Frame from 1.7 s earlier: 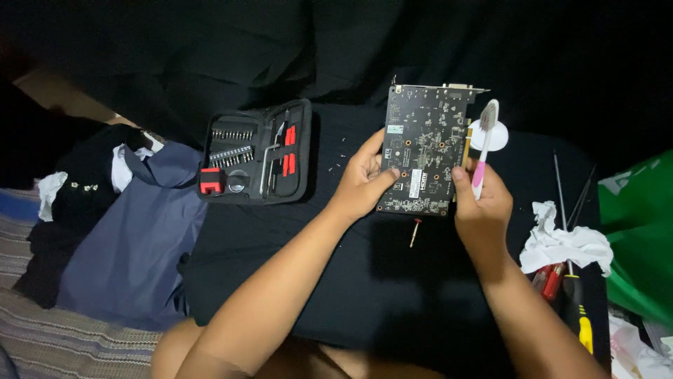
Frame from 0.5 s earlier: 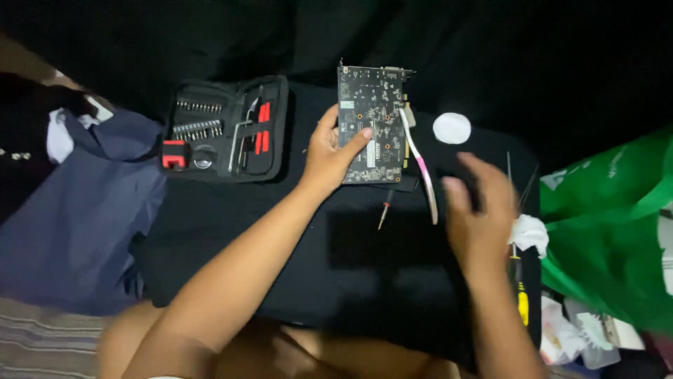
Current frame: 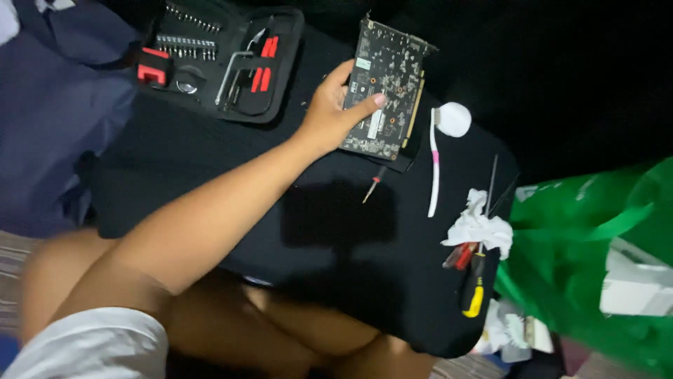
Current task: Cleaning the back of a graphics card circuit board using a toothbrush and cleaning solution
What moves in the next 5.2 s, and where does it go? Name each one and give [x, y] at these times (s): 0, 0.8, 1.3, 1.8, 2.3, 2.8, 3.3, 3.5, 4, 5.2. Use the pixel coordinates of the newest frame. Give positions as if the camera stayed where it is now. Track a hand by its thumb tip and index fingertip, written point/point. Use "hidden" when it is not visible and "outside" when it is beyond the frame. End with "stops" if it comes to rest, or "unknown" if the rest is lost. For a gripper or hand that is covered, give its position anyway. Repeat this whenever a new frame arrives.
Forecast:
graphics card circuit board: [385, 91] [393, 94] [397, 102] [402, 105] [401, 110] [400, 113] stops
white and pink toothbrush: [435, 160] [435, 160] [443, 152] [443, 137] [439, 140] [452, 137] [448, 139] [429, 150] [449, 138] [435, 144]
left hand: [382, 100]/[374, 66] [385, 97]/[373, 63] [382, 98]/[377, 67] [383, 100]/[382, 67] [382, 107]/[385, 75] [381, 114]/[387, 75] [361, 112]/[381, 78] [360, 112]/[381, 78] [360, 110]/[382, 79] [376, 114]/[385, 76]

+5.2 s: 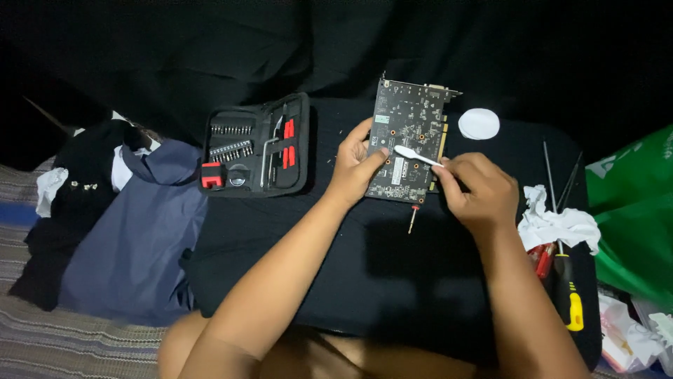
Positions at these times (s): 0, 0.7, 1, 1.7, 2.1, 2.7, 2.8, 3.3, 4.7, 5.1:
white and pink toothbrush: [436, 164] [440, 159] [443, 157] [444, 159] [437, 158] [445, 154] [432, 159] [451, 148] [456, 144] [429, 163]
left hand: [388, 148]/[386, 114] [384, 148]/[378, 116] [385, 147]/[381, 116] [384, 150]/[374, 120] [381, 152]/[378, 117] [370, 154]/[378, 116] [371, 154]/[379, 115] [366, 152]/[372, 115] [375, 156]/[385, 118] [377, 154]/[384, 119]
right hand: [440, 160]/[446, 168] [447, 160]/[453, 164] [453, 162]/[455, 167] [449, 165]/[454, 174] [443, 160]/[448, 164] [444, 157]/[450, 157] [439, 160]/[444, 165] [455, 153]/[460, 162] [458, 151]/[461, 159] [438, 165]/[443, 170]

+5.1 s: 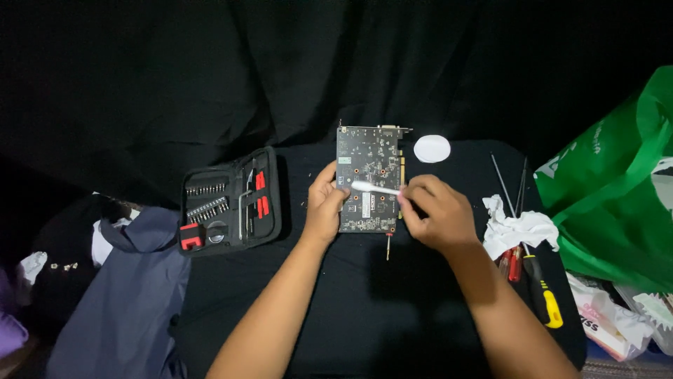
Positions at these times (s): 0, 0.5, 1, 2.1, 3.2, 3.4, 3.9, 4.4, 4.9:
white and pink toothbrush: [392, 192] [403, 183] [419, 167] [403, 164] stops
right hand: [401, 192]/[406, 196] [410, 186]/[411, 191] [425, 173]/[428, 176] [420, 181]/[411, 169] [415, 179]/[413, 174] [418, 177]/[415, 171] [420, 174]/[418, 167] [416, 179]/[415, 174] [415, 180]/[415, 175]

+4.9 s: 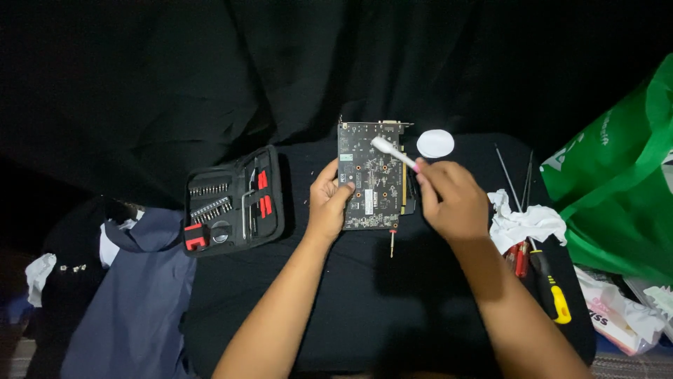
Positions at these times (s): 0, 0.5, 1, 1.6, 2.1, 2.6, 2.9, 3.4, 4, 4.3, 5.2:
white and pink toothbrush: [407, 161] [397, 169] [397, 169] [398, 163] [381, 192] [390, 182] [382, 197] [392, 182] [408, 166] [395, 183] [396, 182]
left hand: [353, 184]/[349, 153] [350, 185]/[349, 154] [351, 182]/[349, 154] [351, 183]/[349, 153] [335, 186]/[350, 151] [335, 182]/[349, 148] [335, 182]/[348, 149] [336, 182]/[348, 147] [352, 187]/[349, 150] stops
right hand: [417, 176]/[417, 171] [413, 182]/[410, 174] [412, 181]/[409, 175] [417, 179]/[406, 169] [399, 197]/[394, 195] [403, 190]/[404, 188] [395, 201]/[396, 199] [403, 190]/[404, 186] [419, 176]/[422, 177] [407, 188]/[408, 188] [405, 188]/[407, 187]

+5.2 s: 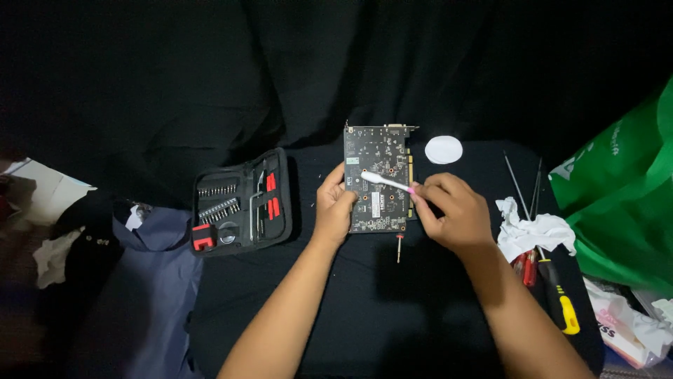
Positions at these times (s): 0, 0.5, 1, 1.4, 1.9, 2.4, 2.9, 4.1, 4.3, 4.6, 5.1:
graphics card circuit board: [376, 179] [373, 178] [371, 179] [372, 178] [371, 177] [370, 172] [364, 172] [366, 168] [365, 169] [363, 169] [359, 174]
white and pink toothbrush: [404, 187] [416, 177] [406, 192] [411, 185] [406, 190] [405, 174] [408, 180] [416, 176] [418, 170] [410, 179] [406, 180]
left hand: [356, 193]/[355, 156] [351, 189]/[348, 157] [354, 187]/[350, 158] [359, 184]/[351, 156] [361, 182]/[351, 155] [365, 183]/[347, 158] [366, 183]/[339, 158] [366, 183]/[348, 160] [365, 182]/[347, 158] [363, 179]/[347, 161] [359, 186]/[340, 163]
right hand: [413, 193]/[415, 193] [423, 183]/[427, 187] [411, 193]/[420, 196] [416, 189]/[424, 192] [414, 195]/[416, 191] [423, 188]/[414, 176] [424, 196]/[424, 184] [416, 193]/[422, 182] [426, 187]/[425, 178] [422, 190]/[430, 190] [420, 188]/[428, 188]

